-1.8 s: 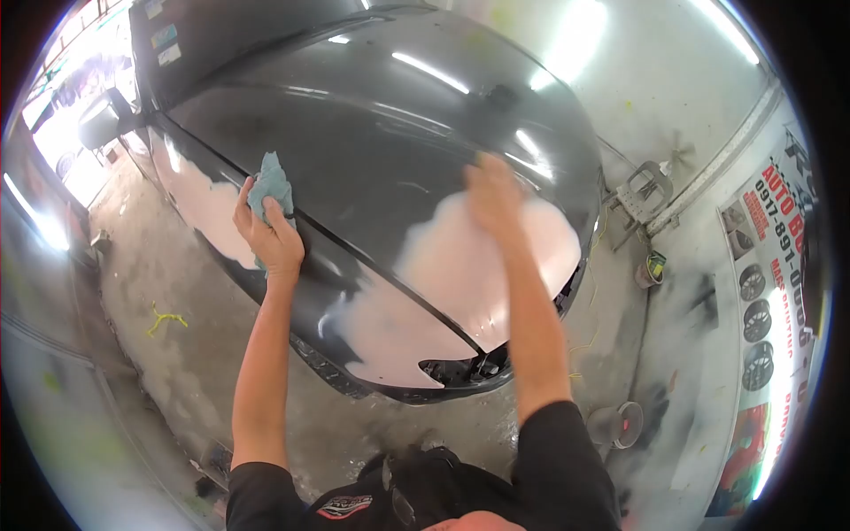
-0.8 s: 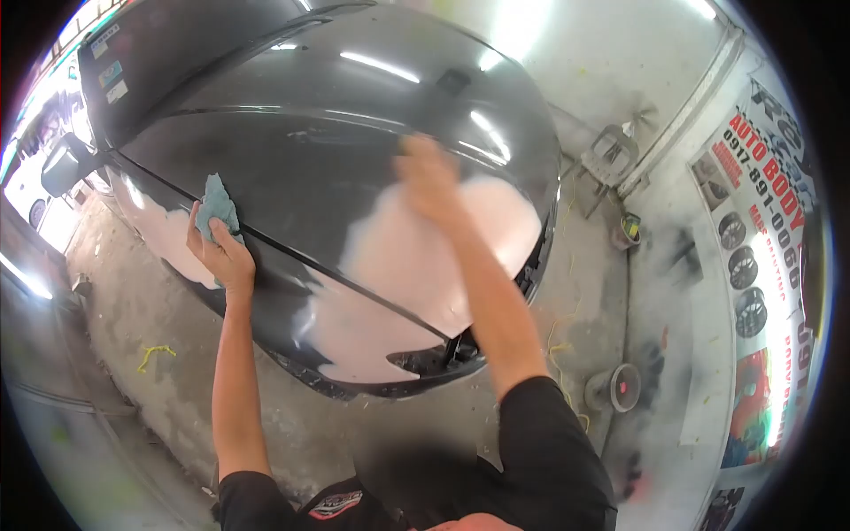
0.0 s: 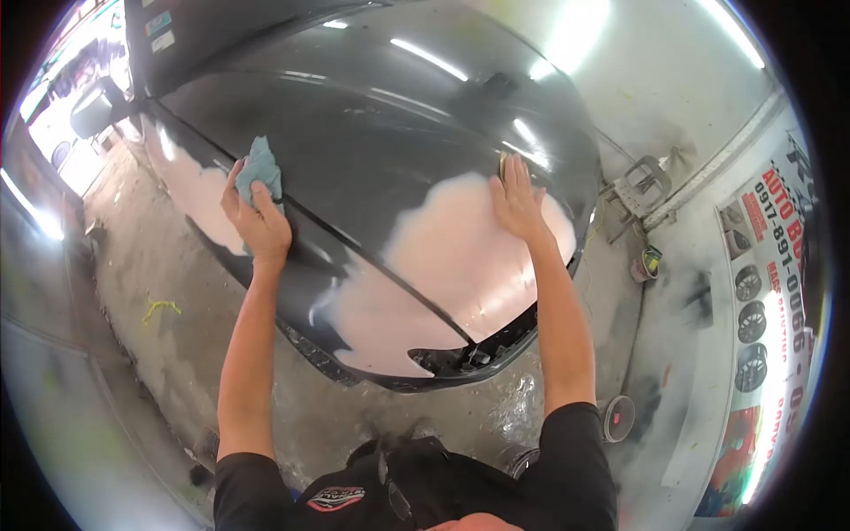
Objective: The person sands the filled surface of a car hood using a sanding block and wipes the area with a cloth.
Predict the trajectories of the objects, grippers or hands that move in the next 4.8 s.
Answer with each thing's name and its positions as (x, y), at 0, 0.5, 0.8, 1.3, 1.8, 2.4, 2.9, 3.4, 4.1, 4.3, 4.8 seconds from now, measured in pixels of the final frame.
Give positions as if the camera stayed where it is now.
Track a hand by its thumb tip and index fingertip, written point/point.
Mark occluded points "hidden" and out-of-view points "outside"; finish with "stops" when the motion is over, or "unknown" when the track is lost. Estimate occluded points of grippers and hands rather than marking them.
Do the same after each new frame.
blue-green cloth: (259, 173) (259, 171) (262, 173) (259, 172) (261, 172) (260, 171) (354, 155) (349, 158) (355, 161) (355, 174) (316, 219)
yellow sanding block with dark sandpaper: (507, 167) (409, 208) (373, 166) (364, 219) (454, 235) (521, 192) (543, 214) (567, 228) (538, 262) (504, 311) (546, 429)
left hand: (259, 183)/(251, 164) (256, 185)/(251, 162) (261, 185)/(254, 166) (260, 187)/(252, 167) (262, 184)/(255, 165) (266, 183)/(257, 163) (371, 163)/(364, 136) (367, 167)/(358, 139) (387, 170)/(355, 127) (382, 164)/(349, 121) unknown
right hand: (488, 176)/(500, 152) (413, 224)/(404, 190) (377, 194)/(372, 162) (371, 259)/(368, 211) (441, 275)/(451, 228) (509, 215)/(524, 185) (523, 233)/(542, 205) (548, 239)/(568, 222) (508, 278)/(539, 256) (484, 338)/(502, 306) (569, 431)/(553, 421)

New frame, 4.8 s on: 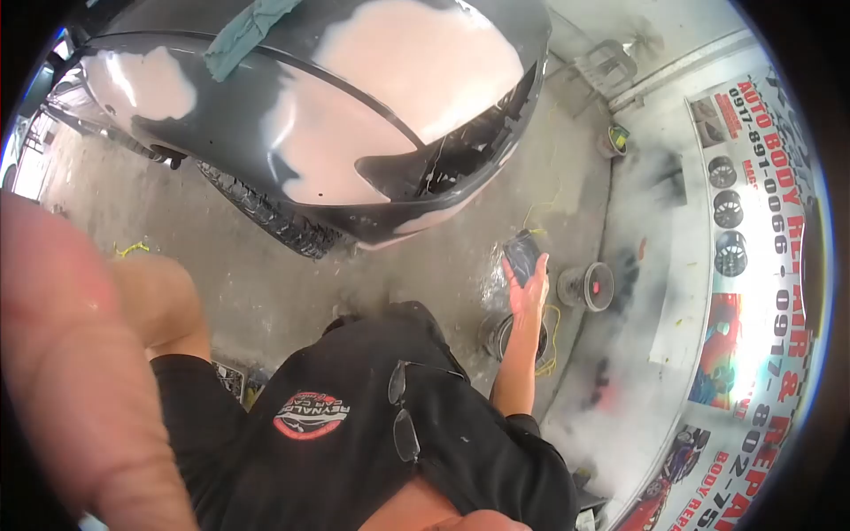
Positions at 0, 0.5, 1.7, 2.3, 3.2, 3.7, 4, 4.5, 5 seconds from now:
yellow sanding block with dark sandpaper: (522, 256) (493, 189) (442, 94) (526, 189) (466, 231) (505, 228) (516, 229) (636, 308) (650, 302)
thin-framed eyeglasses: (401, 410) (401, 410) (446, 327) (462, 271) (477, 214) (472, 244) (462, 234) (574, 329) hidden
right hand: (548, 255)/(528, 249) (516, 186)/(501, 178) (416, 123)/(432, 85) (545, 191)/(545, 170) (461, 214)/(455, 216) (506, 213)/(508, 214) (519, 211)/(518, 213) (639, 359)/(656, 326) (635, 341)/(670, 296)

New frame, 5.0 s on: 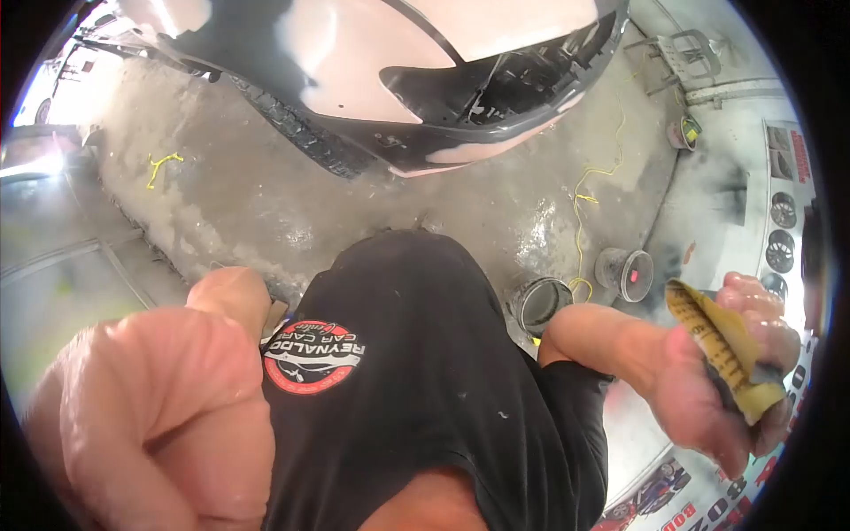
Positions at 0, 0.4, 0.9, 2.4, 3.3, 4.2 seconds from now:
yellow sanding block with dark sandpaper: (724, 350) (630, 113) (455, 24) (540, 15) outside outside
right hand: (680, 405)/(754, 355) (678, 129)/(669, 103) (412, 47)/(451, 5) (515, 29)/(541, 6) outside outside

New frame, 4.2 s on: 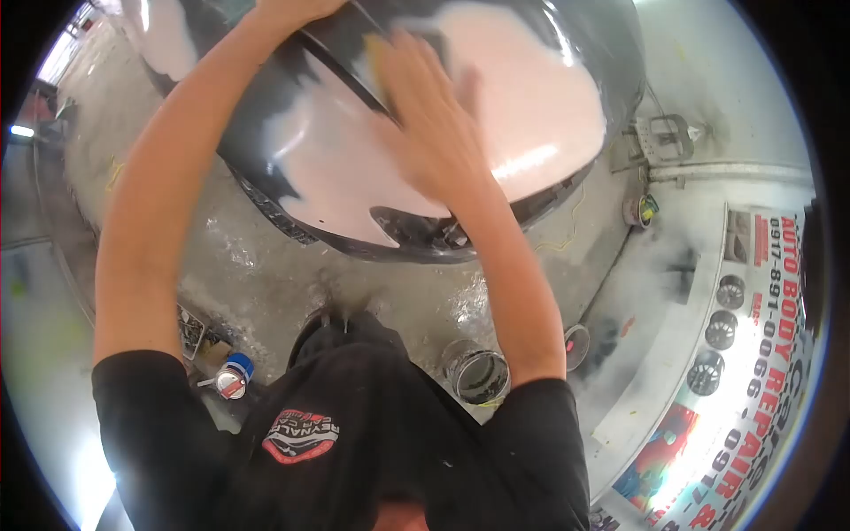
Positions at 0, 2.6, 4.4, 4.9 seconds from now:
blue-green cloth: hidden hidden (259, 148) (363, 169)
yellow sanding block with dark sandpaper: (404, 61) hidden (471, 217) (495, 254)

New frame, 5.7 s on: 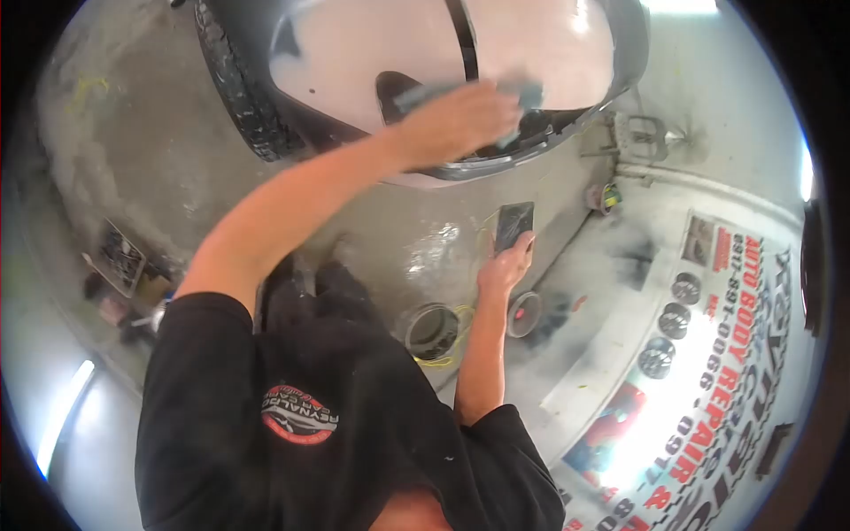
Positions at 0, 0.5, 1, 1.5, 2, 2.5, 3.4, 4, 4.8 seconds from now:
blue-green cloth: (511, 101) (501, 141) (474, 166) (437, 198) (386, 209) (385, 201) (380, 205) (401, 206) (362, 211)
yellow sanding block with dark sandpaper: (514, 227) (551, 157) (508, 172) (511, 142) (505, 100) (508, 85) (500, 95) (504, 113) (514, 110)
left hand: (483, 130)/(514, 120) (495, 140)/(472, 77) (478, 170)/(472, 114) (434, 196)/(438, 154) (386, 209)/(387, 180) (382, 196)/(385, 169) (374, 202)/(378, 177) (398, 202)/(401, 178) (359, 205)/(361, 182)
right hand: (529, 231)/(528, 219) (569, 164)/(563, 145) (516, 182)/(519, 178) (497, 135)/(494, 124) (480, 94)/(495, 90) (471, 73)/(487, 69) (472, 88)/(488, 84) (478, 104)/(495, 99) (480, 105)/(495, 98)

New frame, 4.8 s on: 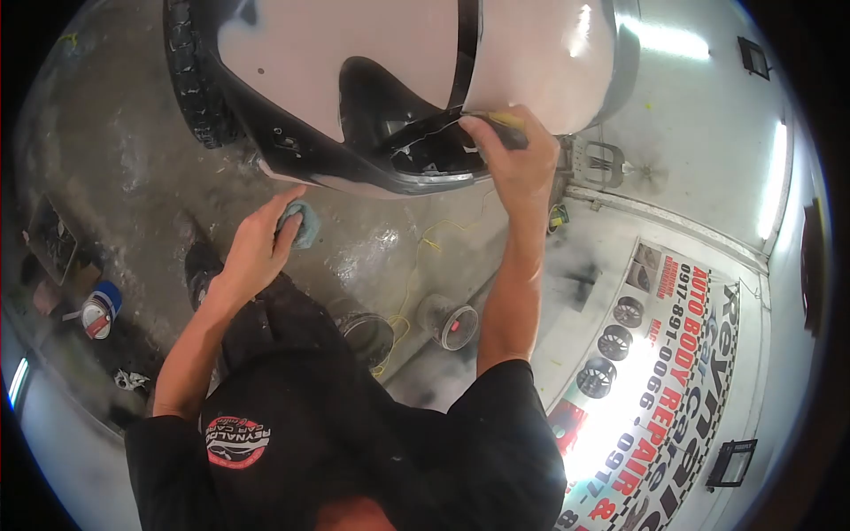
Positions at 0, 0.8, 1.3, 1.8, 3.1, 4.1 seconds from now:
blue-green cloth: (300, 224) (302, 229) (297, 80) (541, 20) (327, 185) outside
yellow sanding block with dark sandpaper: (502, 129) (506, 102) (497, 99) (411, 289) (379, 252) (496, 111)
left hand: (297, 218)/(303, 189) (296, 221)/(303, 191) (296, 35)/(314, 5) (533, 11)/(568, 11) (362, 192)/(360, 158) outside
right hand: (463, 116)/(482, 111) (468, 71)/(485, 74) (467, 86)/(483, 78) (417, 282)/(414, 268) (345, 264)/(413, 186) (470, 100)/(524, 125)

